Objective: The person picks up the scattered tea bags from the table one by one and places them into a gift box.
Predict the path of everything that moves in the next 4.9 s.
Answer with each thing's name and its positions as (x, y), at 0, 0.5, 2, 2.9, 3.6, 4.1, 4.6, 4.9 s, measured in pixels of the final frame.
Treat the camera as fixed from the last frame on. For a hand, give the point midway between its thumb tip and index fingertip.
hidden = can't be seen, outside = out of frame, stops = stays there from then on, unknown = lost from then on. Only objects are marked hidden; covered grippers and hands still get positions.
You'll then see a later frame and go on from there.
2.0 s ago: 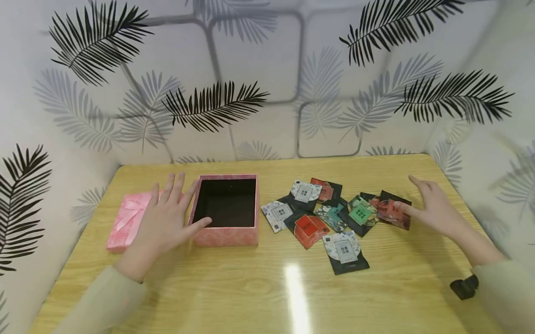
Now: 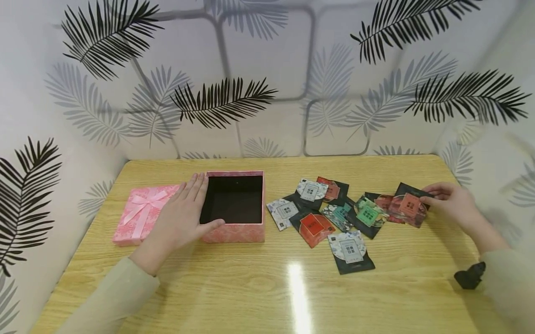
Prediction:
dark red and black tea bag: (409, 205) (410, 189) (279, 164) (237, 208) (240, 212) stops
right hand: (410, 192) (408, 173) (285, 146) (239, 189) (237, 190) (256, 172) (304, 160) (328, 164)

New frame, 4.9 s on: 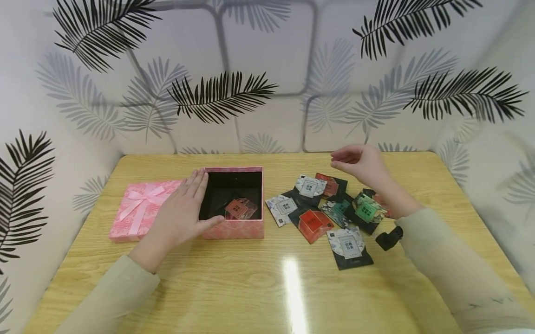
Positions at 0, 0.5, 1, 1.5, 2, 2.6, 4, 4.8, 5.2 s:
green and black tea bag: (366, 211) (366, 211) (366, 211) (366, 211) (365, 210) (369, 202) (290, 165) (236, 190) (234, 202)
right hand: (327, 161) (355, 175) (365, 190) (361, 196) (358, 200) (363, 186) (289, 147) (239, 171) (237, 186)

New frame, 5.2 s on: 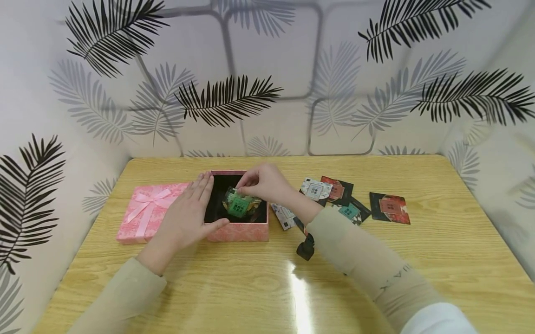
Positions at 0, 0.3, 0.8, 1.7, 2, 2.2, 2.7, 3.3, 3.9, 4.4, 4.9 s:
right hand: (242, 189) (241, 195) (246, 183) (300, 163) (322, 162) (336, 164) (371, 174) (394, 186) (392, 193) (388, 198) (386, 199)

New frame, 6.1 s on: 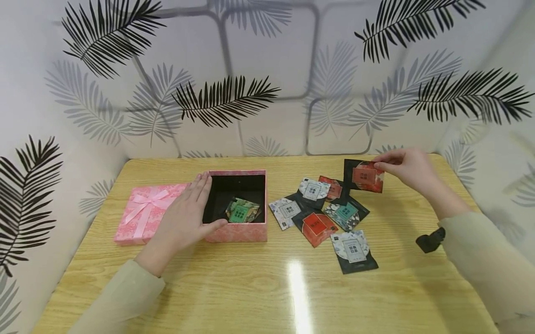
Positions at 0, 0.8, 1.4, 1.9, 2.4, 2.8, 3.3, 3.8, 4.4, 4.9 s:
red and black tea bag: (364, 175) (306, 157) (256, 169) (240, 196) (239, 207) (239, 210) stops
right hand: (367, 164) (312, 144) (263, 154) (242, 179) (239, 194) (239, 191) (249, 179) (276, 169) (306, 171) (319, 175)

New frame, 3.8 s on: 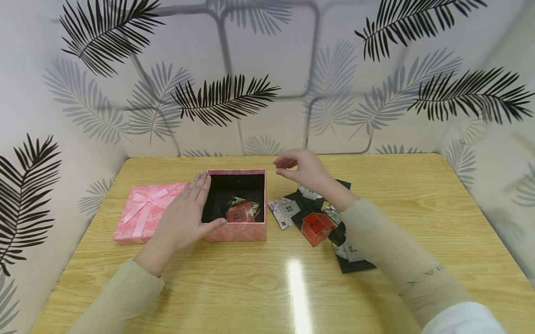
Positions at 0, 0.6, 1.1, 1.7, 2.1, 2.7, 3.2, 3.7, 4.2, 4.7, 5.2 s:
white and black tea bag: (309, 194) (309, 194) (309, 194) (312, 190) (312, 191) (316, 182) (318, 173) (304, 161) (269, 160) (240, 185) (233, 205)
right hand: (276, 169) (305, 170) (319, 175) (318, 182) (317, 185) (322, 174) (320, 162) (305, 147) (272, 145) (246, 168) (240, 190)

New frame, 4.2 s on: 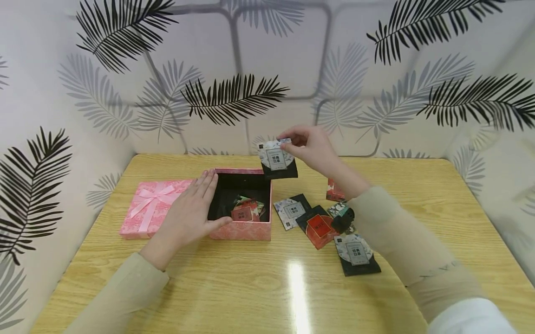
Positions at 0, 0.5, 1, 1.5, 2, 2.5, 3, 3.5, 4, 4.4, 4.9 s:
white and black tea bag: (277, 160) (247, 184) (239, 204) (240, 209) (246, 211) stops
right hand: (280, 145) (253, 167) (246, 189) (247, 192) (250, 186) (273, 167) (304, 160) (328, 164) (343, 171) (348, 174) (347, 179)

